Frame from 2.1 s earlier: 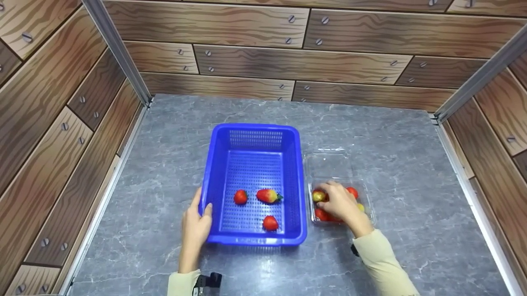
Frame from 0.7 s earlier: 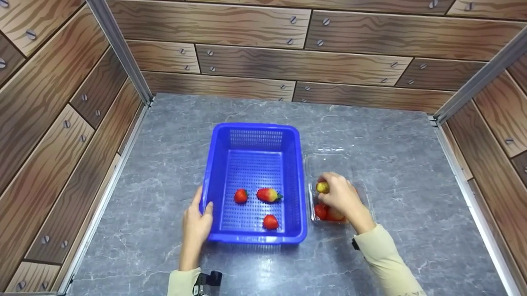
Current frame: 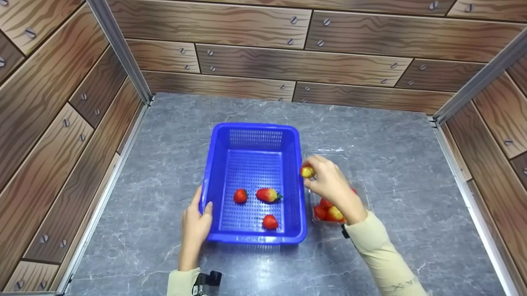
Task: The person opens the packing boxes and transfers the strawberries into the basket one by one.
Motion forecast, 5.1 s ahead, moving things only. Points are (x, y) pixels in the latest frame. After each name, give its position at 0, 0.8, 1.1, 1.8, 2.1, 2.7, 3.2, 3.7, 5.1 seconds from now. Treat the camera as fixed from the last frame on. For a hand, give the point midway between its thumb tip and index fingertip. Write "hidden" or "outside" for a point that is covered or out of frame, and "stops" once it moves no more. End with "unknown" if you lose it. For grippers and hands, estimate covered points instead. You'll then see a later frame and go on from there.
oval red strawberry with yellow end: (307, 172) (276, 176) (273, 176) (267, 177) (267, 179) (268, 180) (267, 178) (267, 177) (269, 174)
right hand: (311, 177) (283, 181) (280, 183) (275, 181) (276, 182) (277, 185) (275, 182) (275, 181) (323, 180)

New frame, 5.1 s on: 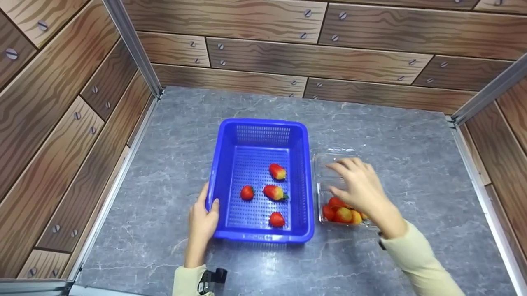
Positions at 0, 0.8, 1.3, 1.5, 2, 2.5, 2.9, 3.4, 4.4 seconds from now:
right hand: (332, 180) (343, 211) (338, 211) (337, 210) (339, 208) (338, 201) (342, 192) (330, 178) (269, 194)

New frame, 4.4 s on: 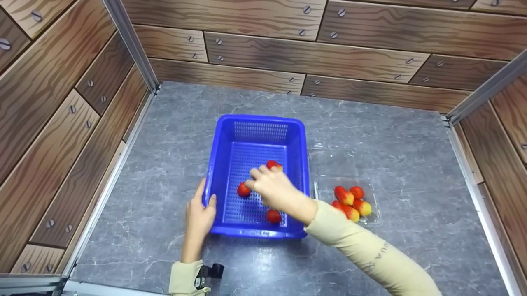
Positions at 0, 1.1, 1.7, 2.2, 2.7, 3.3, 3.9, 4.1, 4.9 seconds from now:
right hand: (266, 191) (249, 216) (251, 216) (251, 216) (253, 212) (264, 199) (300, 181) (317, 178) (345, 202)

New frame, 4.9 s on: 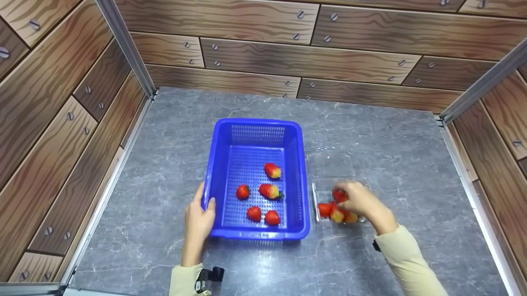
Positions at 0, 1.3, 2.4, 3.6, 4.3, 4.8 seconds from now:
oval red strawberry with yellow end: (340, 195) (339, 195) (316, 160) (254, 154) (252, 167) (250, 172)
right hand: (343, 202) (343, 203) (318, 167) (260, 161) (258, 173) (258, 177)

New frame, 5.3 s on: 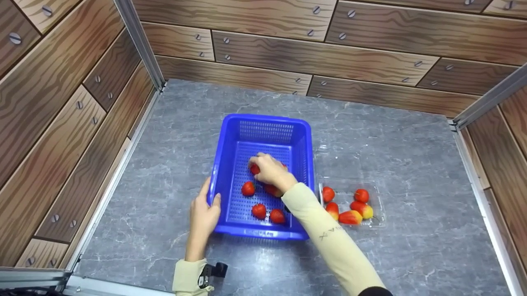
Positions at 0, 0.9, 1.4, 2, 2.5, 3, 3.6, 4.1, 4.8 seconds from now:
right hand: (261, 175) (263, 163) (285, 155) (318, 159) (323, 178) (327, 187) (332, 194) (329, 200) (332, 194)

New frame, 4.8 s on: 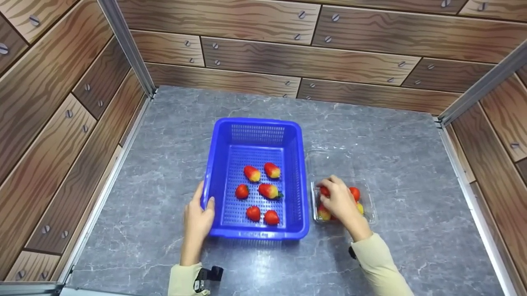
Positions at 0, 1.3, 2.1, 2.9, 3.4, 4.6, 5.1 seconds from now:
small round red strawberry: (324, 192) (270, 169) (237, 188) (231, 203) (233, 210) (234, 209) (236, 207)
right hand: (325, 193) (275, 175) (244, 194) (240, 209) (247, 216) (241, 211) (245, 203)

